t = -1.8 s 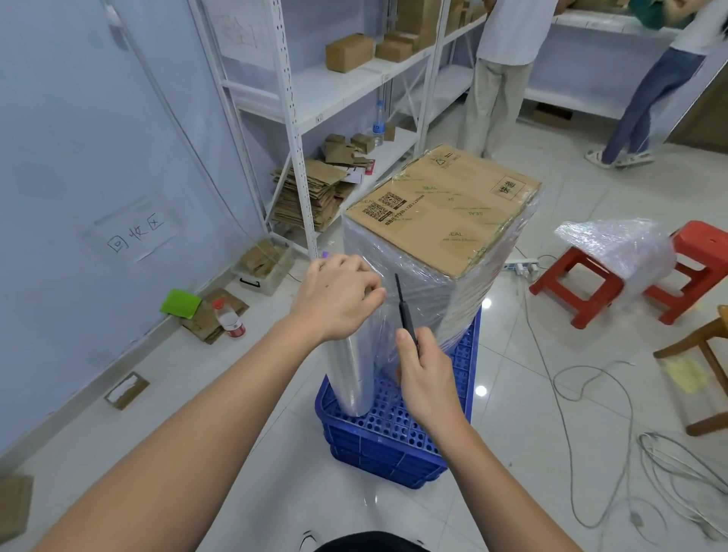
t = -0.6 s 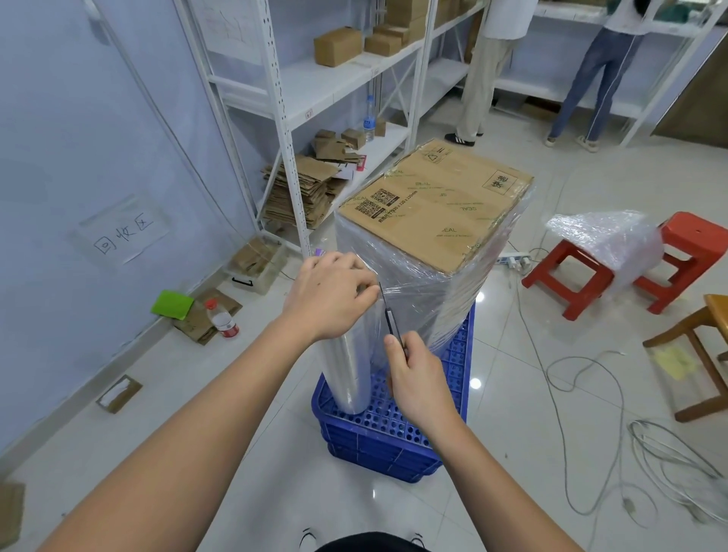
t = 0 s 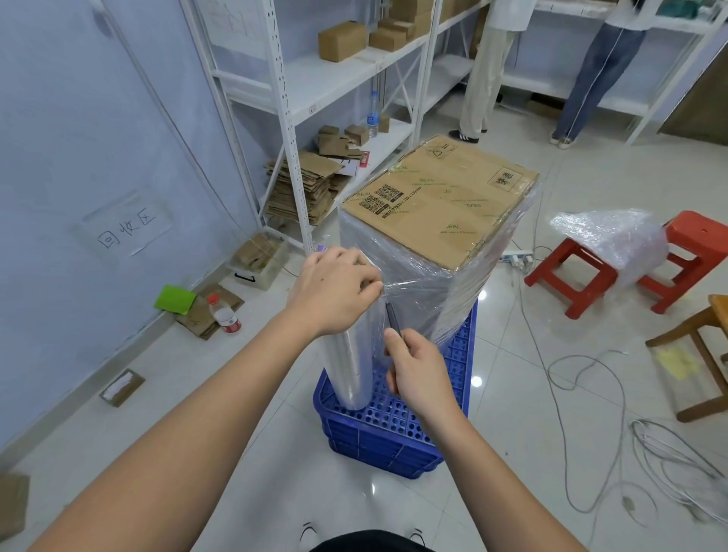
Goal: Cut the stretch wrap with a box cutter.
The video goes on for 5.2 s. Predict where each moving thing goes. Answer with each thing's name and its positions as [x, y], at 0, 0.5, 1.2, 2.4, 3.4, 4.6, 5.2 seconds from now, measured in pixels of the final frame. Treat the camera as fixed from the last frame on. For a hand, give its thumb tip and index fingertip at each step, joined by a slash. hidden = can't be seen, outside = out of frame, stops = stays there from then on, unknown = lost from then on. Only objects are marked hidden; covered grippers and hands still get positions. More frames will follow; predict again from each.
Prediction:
black box cutter: [394, 321] [392, 324] [391, 315] [387, 321] [384, 327] [380, 334] [378, 341]
left hand: [381, 276]/[377, 289] [380, 276]/[376, 288] [379, 275]/[376, 286] [376, 275]/[371, 288] [373, 276]/[365, 291] [362, 274]/[356, 289] [353, 272]/[349, 285]
right hand: [387, 329]/[397, 360] [389, 331]/[388, 362] [387, 323]/[382, 351] [384, 331]/[379, 357] [382, 336]/[377, 361] [376, 343]/[375, 367] [375, 351]/[374, 374]

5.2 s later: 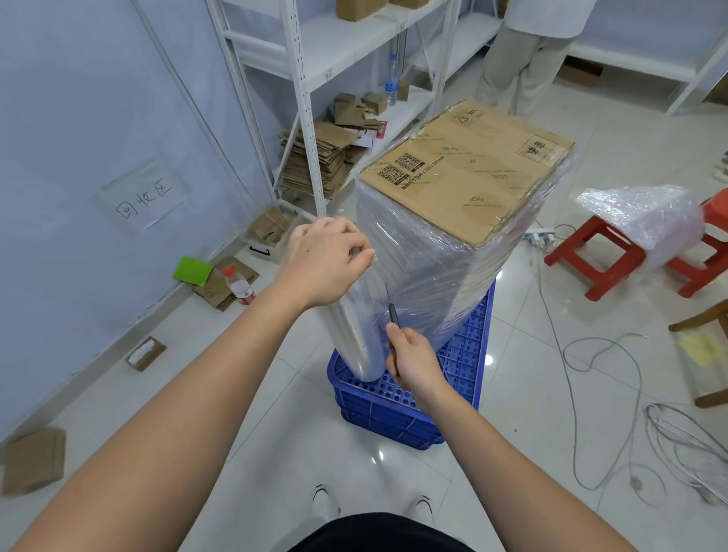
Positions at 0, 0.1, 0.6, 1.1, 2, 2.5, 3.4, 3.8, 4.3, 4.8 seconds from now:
black box cutter: [395, 316] [395, 328] [392, 328] [387, 327] [383, 335] [382, 341] [382, 351] [377, 334] [376, 333] [382, 343]
roll of clear stretch wrap: [348, 313] [346, 313] [343, 309] [337, 302] [331, 299] [326, 301] [316, 300] [315, 293] [312, 288] [318, 291]
left hand: [371, 245]/[367, 258] [368, 246]/[364, 259] [361, 242]/[358, 256] [351, 235]/[351, 250] [343, 231]/[341, 247] [338, 233]/[336, 247] [322, 234]/[321, 250] [325, 223]/[324, 239] [327, 215]/[326, 229] [333, 218]/[331, 234]
right hand: [391, 326]/[389, 349] [393, 340]/[393, 363] [389, 338]/[390, 361] [385, 336]/[388, 358] [380, 344]/[384, 364] [381, 351]/[386, 371] [379, 360]/[387, 381] [373, 339]/[373, 361] [373, 338]/[372, 359] [378, 349]/[382, 370]

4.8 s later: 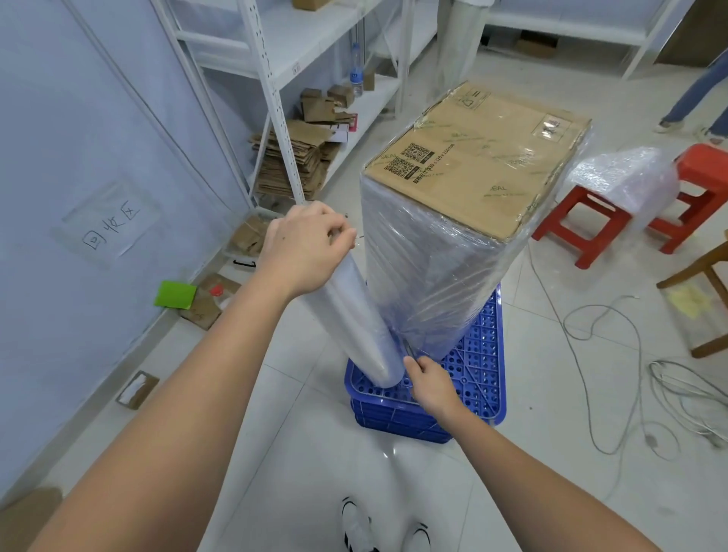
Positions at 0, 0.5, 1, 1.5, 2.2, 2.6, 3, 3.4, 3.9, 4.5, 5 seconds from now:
black box cutter: [411, 351] [416, 364] [418, 375] [413, 365] [420, 370] [411, 348] [425, 369] [425, 374] [418, 358] [420, 363] [423, 363]
roll of clear stretch wrap: [345, 308] [348, 311] [341, 313] [338, 309] [334, 303] stops
left hand: [351, 225]/[350, 242] [355, 227]/[356, 243] [340, 230]/[338, 249] [337, 227]/[336, 243] [327, 220]/[327, 239] [333, 219]/[332, 238] [325, 219]/[325, 240] stops
right hand: [407, 357]/[416, 380] [414, 371]/[424, 394] [416, 384]/[426, 406] [410, 371]/[418, 394] [419, 380]/[428, 401] [409, 353]/[416, 374] [422, 376]/[430, 397] [424, 381]/[431, 401] [416, 363]/[422, 380] [418, 367]/[424, 385] [420, 367]/[425, 384]

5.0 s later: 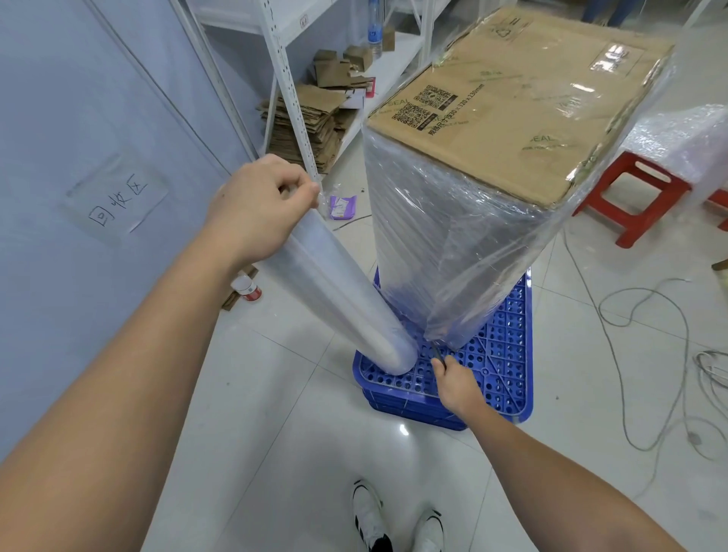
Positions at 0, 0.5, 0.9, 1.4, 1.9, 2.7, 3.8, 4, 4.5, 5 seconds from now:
black box cutter: [438, 353] [439, 367] [439, 364] [444, 367] [434, 342] [451, 370] [455, 367] [458, 378] [472, 390] [467, 383]
roll of clear stretch wrap: [328, 281] [319, 282] [312, 282] [316, 283] [314, 288] [321, 293] [324, 293] [318, 295] [325, 298] [359, 291]
left hand: [315, 178]/[316, 203] [301, 182]/[302, 205] [296, 185]/[299, 206] [307, 183]/[308, 201] [304, 189]/[306, 208] [309, 191]/[310, 209] [314, 190]/[314, 210] [301, 195]/[302, 213] [322, 199]/[321, 220] [378, 187]/[371, 205]
right hand: [435, 358]/[440, 377] [438, 372]/[445, 392] [439, 370]/[445, 391] [443, 376]/[448, 394] [433, 348]/[438, 364] [454, 379]/[460, 394] [456, 375]/[464, 382] [468, 391]/[470, 385] [478, 403]/[484, 412] [481, 403]/[476, 381]

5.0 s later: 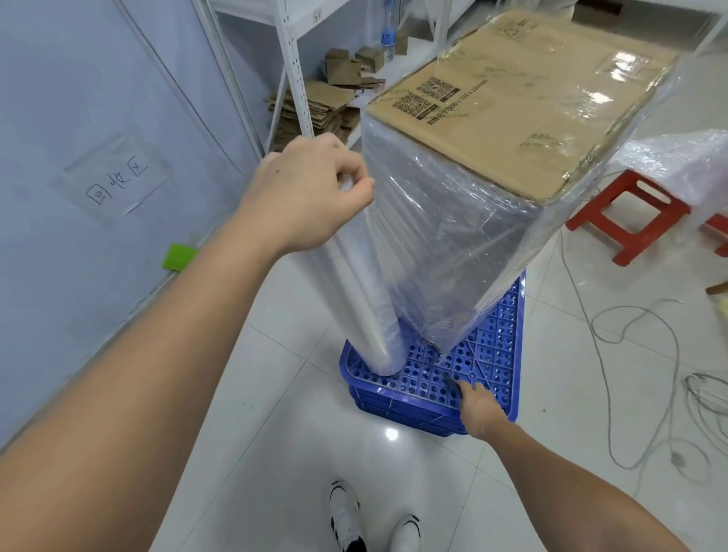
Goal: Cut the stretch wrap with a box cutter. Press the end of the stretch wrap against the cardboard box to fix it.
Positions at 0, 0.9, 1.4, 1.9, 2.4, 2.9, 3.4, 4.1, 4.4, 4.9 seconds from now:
roll of clear stretch wrap: [346, 275] [370, 282] [393, 330] [391, 335] [378, 334] [370, 343] [351, 316] [348, 310] [337, 309] [325, 305]
left hand: [371, 170]/[364, 190] [409, 179]/[398, 198] [462, 216]/[441, 230] [421, 211]/[431, 180] [411, 270]/[418, 194] [402, 287]/[420, 193] [393, 271]/[404, 181] [410, 253]/[409, 166] [370, 290]/[386, 156] [343, 281]/[376, 157]
right hand: [466, 407]/[462, 384] [474, 383]/[475, 362] [451, 358]/[455, 311] [373, 302]/[433, 213] [386, 296]/[402, 238] [384, 295]/[403, 208] [381, 282]/[403, 204] [440, 241]/[483, 148] [355, 278]/[364, 190] [303, 263]/[353, 206]

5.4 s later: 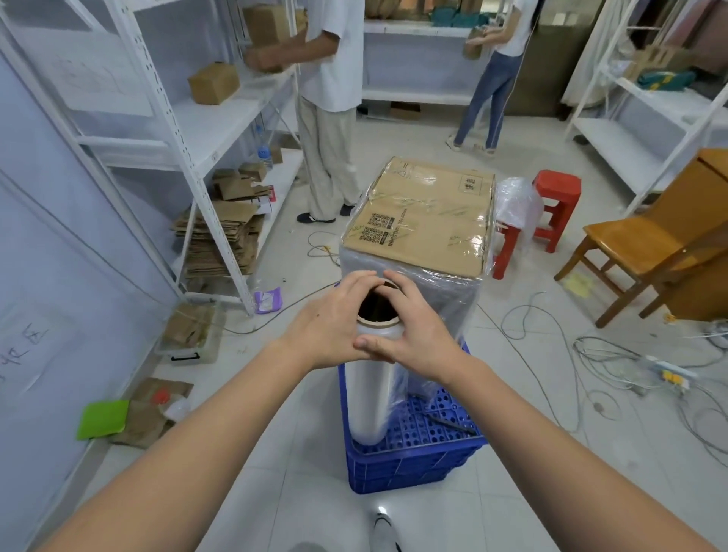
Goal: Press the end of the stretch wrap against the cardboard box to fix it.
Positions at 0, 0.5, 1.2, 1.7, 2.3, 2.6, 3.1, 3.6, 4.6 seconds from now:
roll of clear stretch wrap: [373, 378] [354, 366] [372, 364] [402, 360] [400, 354] [398, 350] [396, 350] [392, 353] [391, 354]
large wrapped cardboard box: [417, 269] [417, 269] [414, 264] [410, 263] [421, 260] [425, 261] [426, 259] stops
left hand: [392, 352]/[385, 277] [371, 354]/[400, 279] [391, 342]/[412, 271] [417, 328]/[411, 267] [427, 304]/[405, 270] [424, 298]/[417, 245] [428, 294]/[416, 244] stops
right hand: [356, 337]/[371, 282] [343, 328]/[388, 276] [430, 313]/[450, 266] [460, 317]/[453, 260] [489, 293]/[481, 251] [479, 305]/[476, 270] [481, 290]/[482, 278] [474, 292]/[478, 283] [473, 308]/[470, 301]

